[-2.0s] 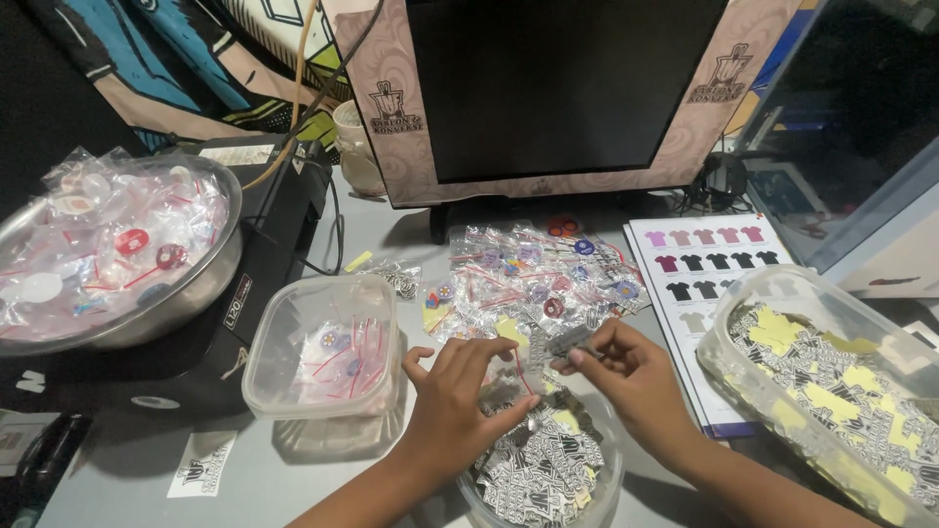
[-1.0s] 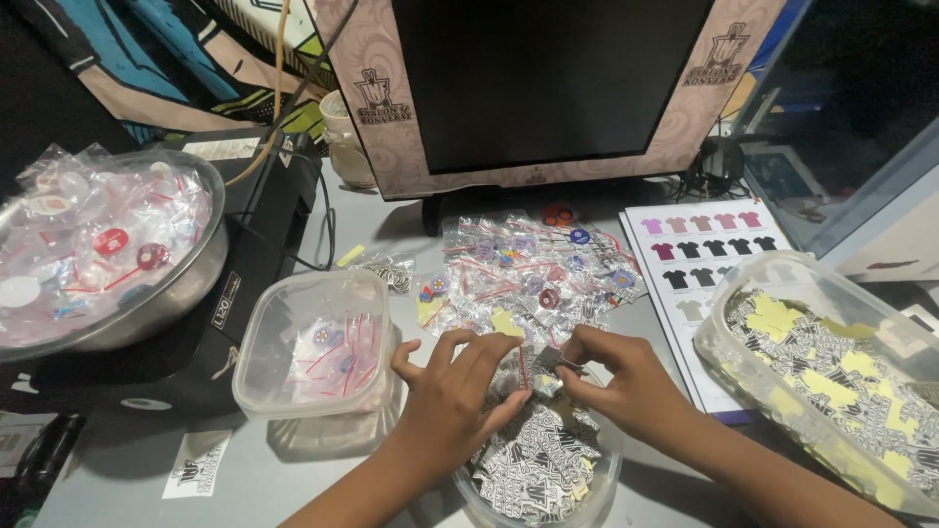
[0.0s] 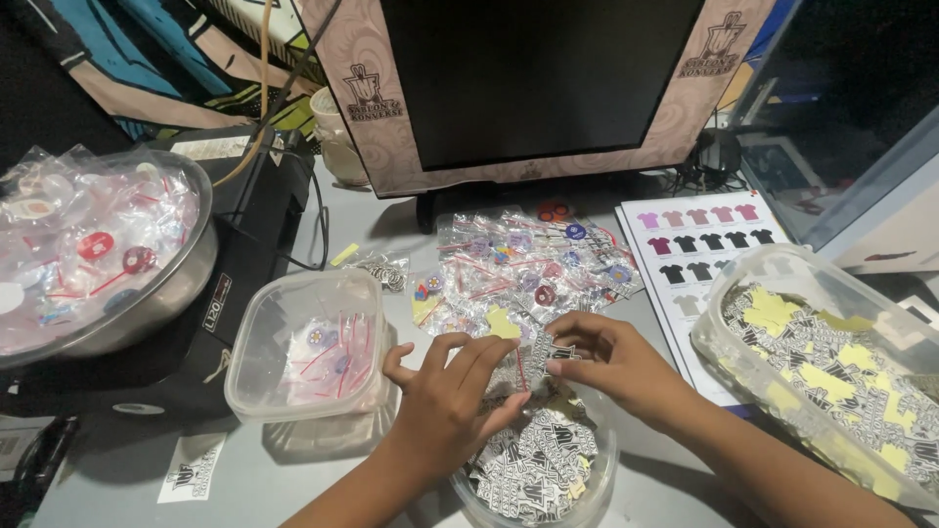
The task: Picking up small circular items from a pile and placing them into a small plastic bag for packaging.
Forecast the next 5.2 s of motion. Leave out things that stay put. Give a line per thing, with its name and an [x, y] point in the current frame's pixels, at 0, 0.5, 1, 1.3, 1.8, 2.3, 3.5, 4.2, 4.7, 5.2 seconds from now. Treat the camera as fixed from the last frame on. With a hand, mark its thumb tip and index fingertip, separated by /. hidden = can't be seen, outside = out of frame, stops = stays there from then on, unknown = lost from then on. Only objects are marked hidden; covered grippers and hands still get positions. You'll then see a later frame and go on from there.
small clear zip bag with red seal: [512, 370] [522, 385] [527, 401] [527, 402] [527, 400] [531, 401] [509, 373] [511, 369] [501, 371] [503, 370]
black-and-white logo sticker: [562, 352] [565, 365] [569, 382] [564, 388] [558, 385] hidden hidden hidden hidden hidden
left hand: [524, 395]/[512, 345] [537, 410]/[525, 363] [546, 414]/[532, 377] [547, 413]/[530, 380] [538, 410]/[537, 370] [542, 411]/[535, 382] [525, 399]/[515, 347] [524, 399]/[514, 347] [520, 392]/[508, 343] [518, 391]/[507, 342]
right hand: [550, 368]/[547, 340] [538, 379]/[528, 367] [535, 391]/[554, 389] [535, 401]/[560, 397] [533, 398]/[542, 384] [546, 390]/[552, 386] [547, 373]/[557, 347] [543, 376]/[527, 356] [539, 420]/[545, 389] [546, 378]/[567, 379]

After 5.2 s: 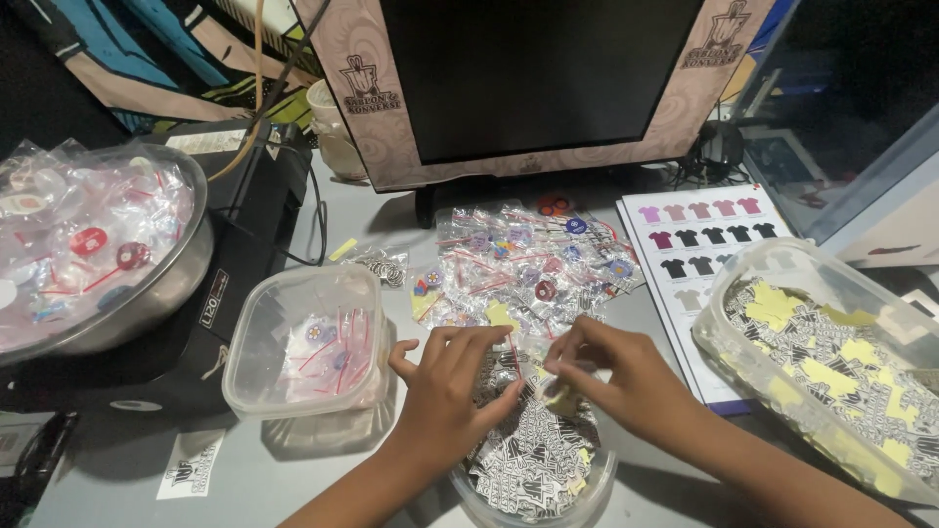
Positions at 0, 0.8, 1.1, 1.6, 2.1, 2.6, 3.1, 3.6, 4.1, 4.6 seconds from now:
small clear zip bag with red seal: [505, 365] [515, 369] [519, 373] [527, 378] [526, 379] [525, 370] [523, 372] [526, 378] [526, 382] [493, 357]
left hand: [519, 387]/[508, 337] [528, 395]/[519, 343] [532, 401]/[527, 349] [537, 395]/[535, 357] [537, 395]/[535, 354] [534, 399]/[527, 347] [536, 398]/[530, 347] [538, 404]/[533, 354] [543, 406]/[532, 358] [513, 375]/[495, 326]
right hand: [548, 374]/[569, 375] [545, 365]/[549, 351] [541, 376]/[548, 365] [543, 381]/[540, 358] [547, 383]/[544, 359] [553, 377]/[559, 357] [549, 390]/[554, 396] [541, 372]/[535, 360] [538, 376]/[558, 371] [536, 391]/[538, 383]

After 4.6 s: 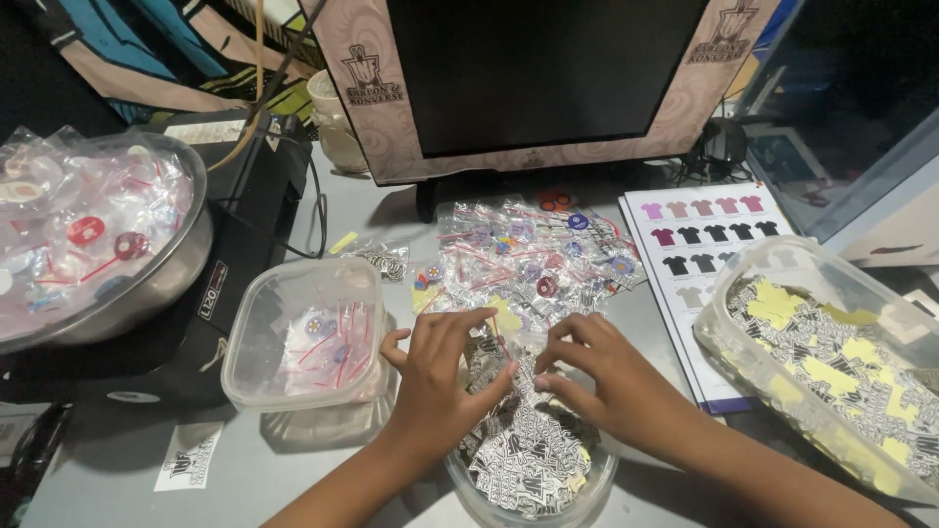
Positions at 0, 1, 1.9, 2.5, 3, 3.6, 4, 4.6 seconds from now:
small clear zip bag with red seal: [493, 352] [491, 352] [513, 371] [519, 376] [516, 377] [512, 373] [519, 363] [523, 366]
black-and-white logo sticker: hidden hidden [559, 329] [555, 347] [536, 355] hidden hidden hidden
left hand: [514, 371]/[496, 321] [513, 373]/[495, 322] [533, 393]/[518, 343] [537, 397]/[522, 348] [538, 398]/[519, 344] [525, 391]/[513, 350] [502, 363]/[496, 360] [508, 367]/[502, 351]
right hand: [536, 386]/[538, 379] [538, 384]/[538, 391] [556, 353]/[559, 345] [549, 360]/[566, 361] [523, 368]/[548, 358] [531, 377]/[542, 373] [534, 368]/[526, 359] [537, 359]/[536, 366]

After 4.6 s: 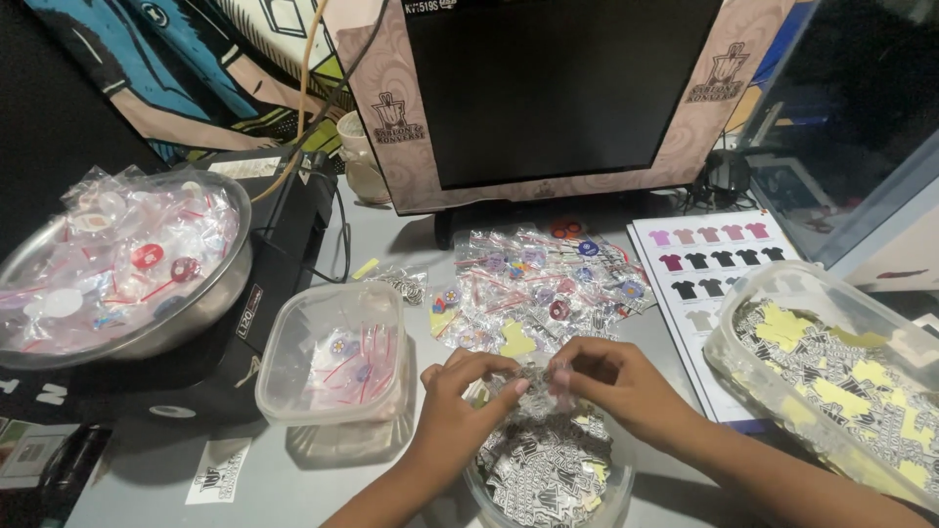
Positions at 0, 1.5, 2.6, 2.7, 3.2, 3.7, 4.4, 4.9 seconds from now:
small clear zip bag with red seal: [538, 384] [536, 377] [537, 386] [538, 386] [540, 377] [545, 384] [539, 372] [537, 406]
left hand: [524, 385]/[518, 370] [528, 389]/[514, 357] [520, 386]/[511, 380] [521, 388]/[514, 383] [528, 390]/[521, 378] [528, 390]/[524, 378] [511, 373]/[507, 349] [557, 421]/[546, 372]
right hand: [552, 377]/[551, 384] [559, 389]/[551, 380] [561, 393]/[551, 385] [562, 390]/[553, 385] [558, 393]/[570, 397] [560, 388]/[573, 386] [571, 360]/[555, 355] [550, 403]/[545, 412]

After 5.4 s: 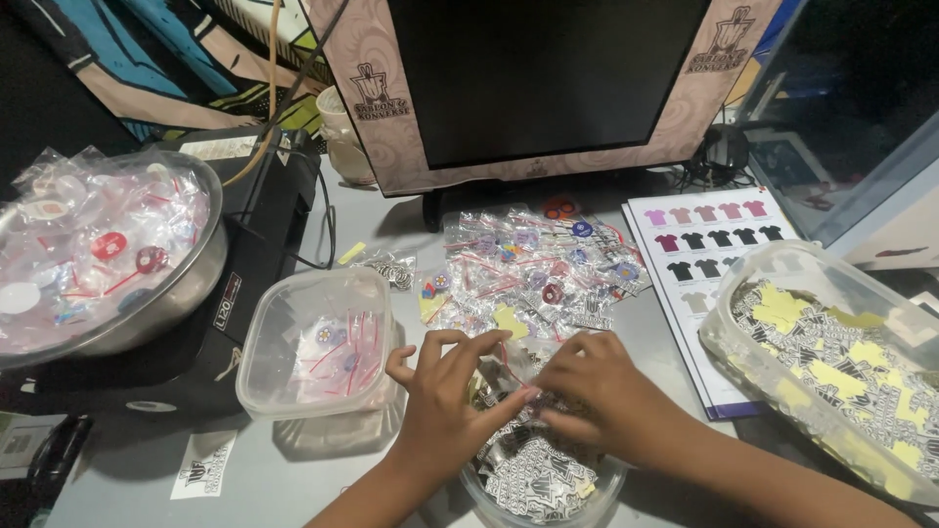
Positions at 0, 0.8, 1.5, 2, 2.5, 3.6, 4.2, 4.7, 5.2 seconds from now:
small clear zip bag with red seal: [503, 371] [496, 370] [528, 394] [531, 398] [531, 396] [534, 378] stops
black-and-white logo sticker: hidden hidden [552, 364] [557, 378] [551, 388] hidden hidden hidden hidden
left hand: [532, 394]/[506, 342] [525, 387]/[505, 347] [557, 417]/[527, 365] [559, 420]/[530, 365] [561, 426]/[527, 358] [518, 383]/[516, 373] [524, 387]/[511, 341] [516, 379]/[495, 343] [523, 383]/[503, 342]
right hand: [537, 421]/[528, 393] [544, 412]/[527, 410] [551, 370]/[568, 383] [538, 392]/[543, 401] [540, 395]/[561, 391] [550, 383]/[543, 378] [545, 387]/[568, 385] [550, 388]/[543, 375] [549, 385]/[548, 379]

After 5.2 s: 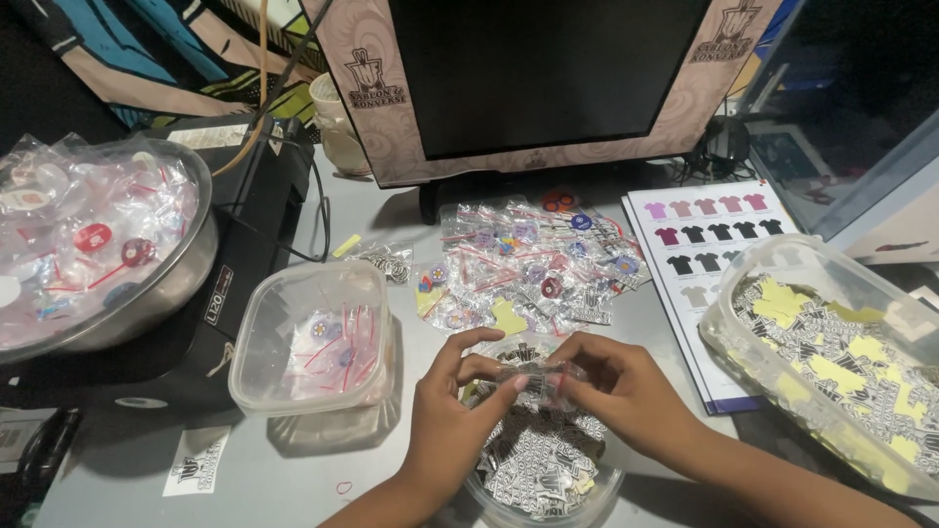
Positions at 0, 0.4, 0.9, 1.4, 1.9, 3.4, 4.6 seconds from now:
small clear zip bag with red seal: [537, 378] [536, 376] [543, 375] [536, 376] [543, 378] [549, 394] [537, 363]
left hand: [523, 381]/[503, 339] [534, 395]/[512, 338] [537, 398]/[527, 341] [517, 391]/[515, 349] [528, 397]/[516, 355] [538, 397]/[528, 384] [504, 364]/[497, 365]
right hand: [549, 382]/[548, 376] [552, 380]/[568, 381] [561, 371]/[580, 372] [555, 380]/[552, 376] [557, 374]/[562, 387] [550, 389]/[568, 392] [570, 348]/[556, 338]

